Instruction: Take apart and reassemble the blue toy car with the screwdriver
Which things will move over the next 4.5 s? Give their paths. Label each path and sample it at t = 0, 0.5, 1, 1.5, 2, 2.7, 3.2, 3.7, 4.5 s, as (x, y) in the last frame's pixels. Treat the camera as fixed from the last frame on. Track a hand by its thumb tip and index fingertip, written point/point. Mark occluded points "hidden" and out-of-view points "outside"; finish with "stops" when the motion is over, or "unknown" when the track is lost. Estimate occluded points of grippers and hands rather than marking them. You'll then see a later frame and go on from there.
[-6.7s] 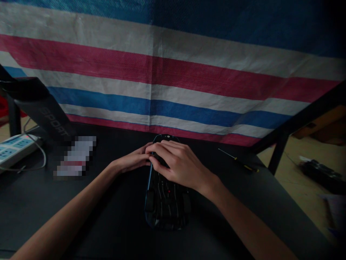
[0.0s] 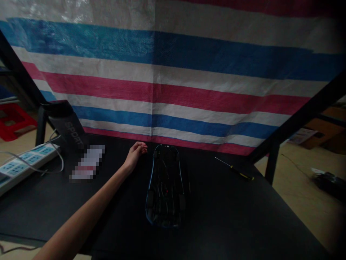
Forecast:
left hand: (145, 147)/(144, 145) (144, 148)/(144, 147) (149, 149)/(149, 147) (161, 159)/(165, 153) stops

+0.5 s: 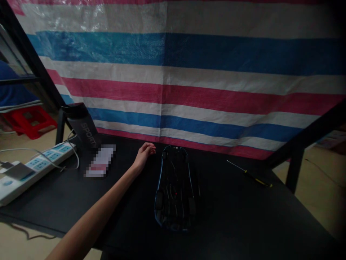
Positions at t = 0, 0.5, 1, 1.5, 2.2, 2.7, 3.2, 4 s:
left hand: (154, 148)/(153, 147) (159, 149)/(159, 147) (171, 160)/(175, 154) stops

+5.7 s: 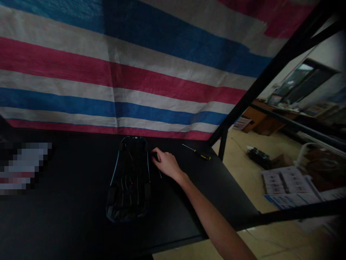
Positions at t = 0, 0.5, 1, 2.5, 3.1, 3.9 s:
small black toy car wheel: (155, 155) (158, 157) (155, 156) (158, 148) (152, 147) (155, 148)
right hand: (153, 158)/(152, 154) (155, 160)/(153, 156) (152, 160)/(155, 154) (150, 147)/(153, 151) (148, 150)/(146, 149) (150, 151)/(149, 152)

